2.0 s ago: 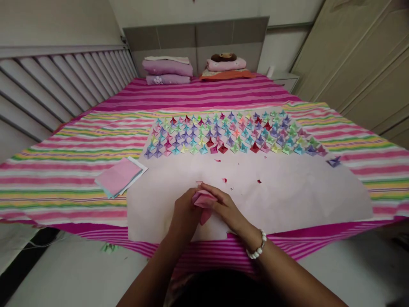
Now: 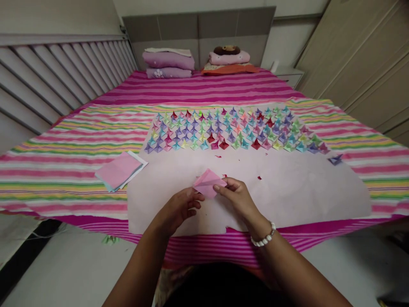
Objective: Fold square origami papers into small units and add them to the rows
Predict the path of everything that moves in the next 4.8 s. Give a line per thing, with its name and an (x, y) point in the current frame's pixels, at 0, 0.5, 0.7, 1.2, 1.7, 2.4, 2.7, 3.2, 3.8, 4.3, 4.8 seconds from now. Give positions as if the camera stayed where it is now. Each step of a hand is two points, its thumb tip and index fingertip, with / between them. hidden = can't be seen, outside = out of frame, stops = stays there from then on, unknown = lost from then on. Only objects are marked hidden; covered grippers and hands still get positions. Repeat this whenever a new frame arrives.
pink origami paper: (210, 183) (203, 185) (201, 185) (201, 185) (205, 183) (204, 183) (205, 182) (207, 186) (209, 187) (216, 188) (213, 192)
left hand: (195, 188)/(202, 192) (205, 185)/(206, 191) (203, 184)/(202, 193) (208, 191)/(206, 193) (204, 188)/(203, 177) (205, 183)/(203, 196) (206, 188)/(207, 198) (209, 192)/(211, 189) (207, 192)/(208, 197) (210, 196)/(210, 198) (211, 196)/(211, 198)
right hand: (214, 186)/(214, 187) (199, 197)/(201, 201) (199, 199)/(200, 205) (202, 200)/(206, 206) (205, 196)/(208, 204) (203, 196)/(206, 204) (204, 194)/(207, 204) (213, 188)/(219, 195) (214, 189)/(218, 196) (220, 182)/(224, 185) (217, 186)/(217, 185)

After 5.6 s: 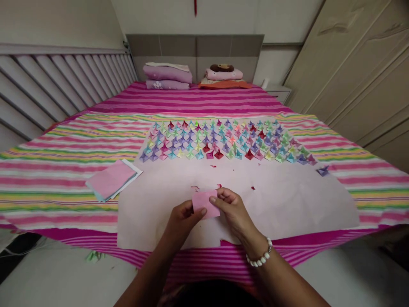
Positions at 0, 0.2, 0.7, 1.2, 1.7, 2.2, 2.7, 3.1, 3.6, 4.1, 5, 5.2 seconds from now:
pink origami paper: (206, 204) (202, 201) (200, 200) (199, 197) (199, 197) (200, 199) (198, 198) (203, 197) (204, 200) (207, 197) (209, 208) (208, 205)
left hand: (208, 209)/(209, 203) (206, 207)/(207, 202) (203, 204)/(205, 198) (203, 203)/(202, 207) (201, 205)/(202, 204) (203, 205)/(205, 200) (201, 200)/(203, 202) (204, 202)/(206, 206) (206, 202)/(205, 206) (209, 205)/(208, 198) (208, 214)/(214, 215) (191, 196)/(202, 199)
right hand: (210, 198)/(212, 196) (211, 202)/(213, 183) (211, 203)/(210, 190) (210, 205)/(209, 195) (211, 215)/(204, 211) (214, 213)/(201, 208) (210, 218)/(207, 201) (219, 191)/(211, 199) (207, 204)/(214, 208) (211, 200)/(215, 204) (211, 208)/(212, 203) (211, 205)/(213, 201)

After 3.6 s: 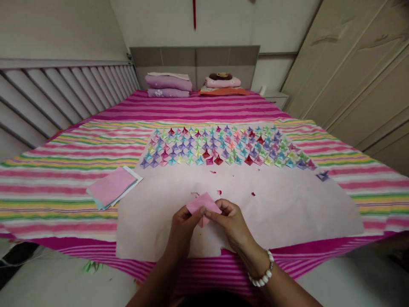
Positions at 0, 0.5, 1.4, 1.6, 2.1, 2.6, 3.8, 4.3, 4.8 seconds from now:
pink origami paper: (204, 206) (207, 203) (209, 215) (208, 211) (206, 214) (206, 218) (204, 220) (205, 211) (210, 220)
left hand: (206, 208)/(205, 213) (209, 212)/(208, 204) (208, 221)/(214, 222) (190, 203)/(202, 205) (204, 217)/(205, 215) (205, 217)/(209, 207) (195, 206)/(193, 199) (203, 213)/(203, 217) (204, 218)/(203, 224)

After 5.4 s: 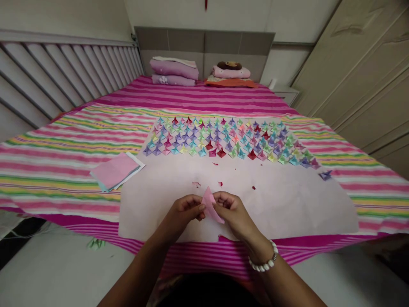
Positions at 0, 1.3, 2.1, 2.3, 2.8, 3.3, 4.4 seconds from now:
pink origami paper: (212, 206) (204, 197) (204, 201) (206, 201) (209, 196) (206, 198) (202, 192)
left hand: (207, 206)/(206, 207) (204, 199)/(205, 190) (201, 194)/(208, 192) (205, 194)/(208, 191) (211, 203)/(200, 186) (206, 198)/(200, 180) (197, 198)/(201, 199)
right hand: (208, 205)/(208, 205) (211, 200)/(203, 195) (213, 197)/(208, 196) (210, 196)/(208, 194) (214, 195)/(212, 189) (212, 198)/(213, 188) (208, 198)/(209, 183)

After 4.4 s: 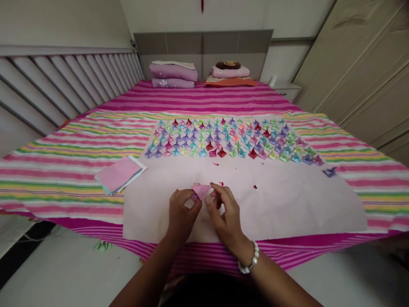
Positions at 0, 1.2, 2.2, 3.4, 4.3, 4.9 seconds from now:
pink origami paper: (202, 193) (201, 198) (200, 199) (203, 200) (211, 193) (205, 199)
left hand: (198, 199)/(201, 199) (197, 202)/(197, 202) (196, 199)/(199, 195) (206, 212)/(197, 191) (210, 210)/(208, 200) (200, 207)/(207, 202)
right hand: (208, 198)/(209, 183) (205, 206)/(207, 194) (203, 205)/(201, 193) (204, 199)/(207, 212) (211, 195)/(209, 202) (205, 198)/(204, 208)

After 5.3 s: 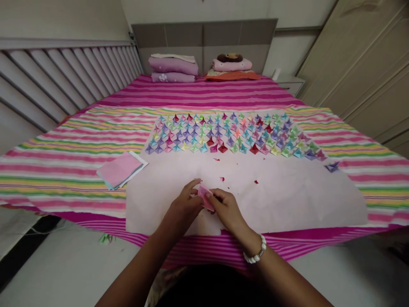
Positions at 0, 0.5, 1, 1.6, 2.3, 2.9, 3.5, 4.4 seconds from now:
pink origami paper: (206, 198) (204, 199) (205, 199) (202, 208) (206, 200) (207, 197) (204, 193) (202, 194)
left hand: (202, 202)/(206, 207) (197, 203)/(201, 207) (199, 211)/(204, 212) (202, 213)/(200, 214) (208, 197)/(207, 206) (211, 200)/(203, 187) (205, 185)/(201, 196) (200, 183)/(204, 191)
right hand: (206, 193)/(202, 200) (205, 193)/(209, 202) (210, 196)/(202, 179) (213, 215)/(212, 219) (208, 200)/(212, 206) (207, 202)/(208, 179) (199, 200)/(202, 211) (201, 199)/(203, 213)

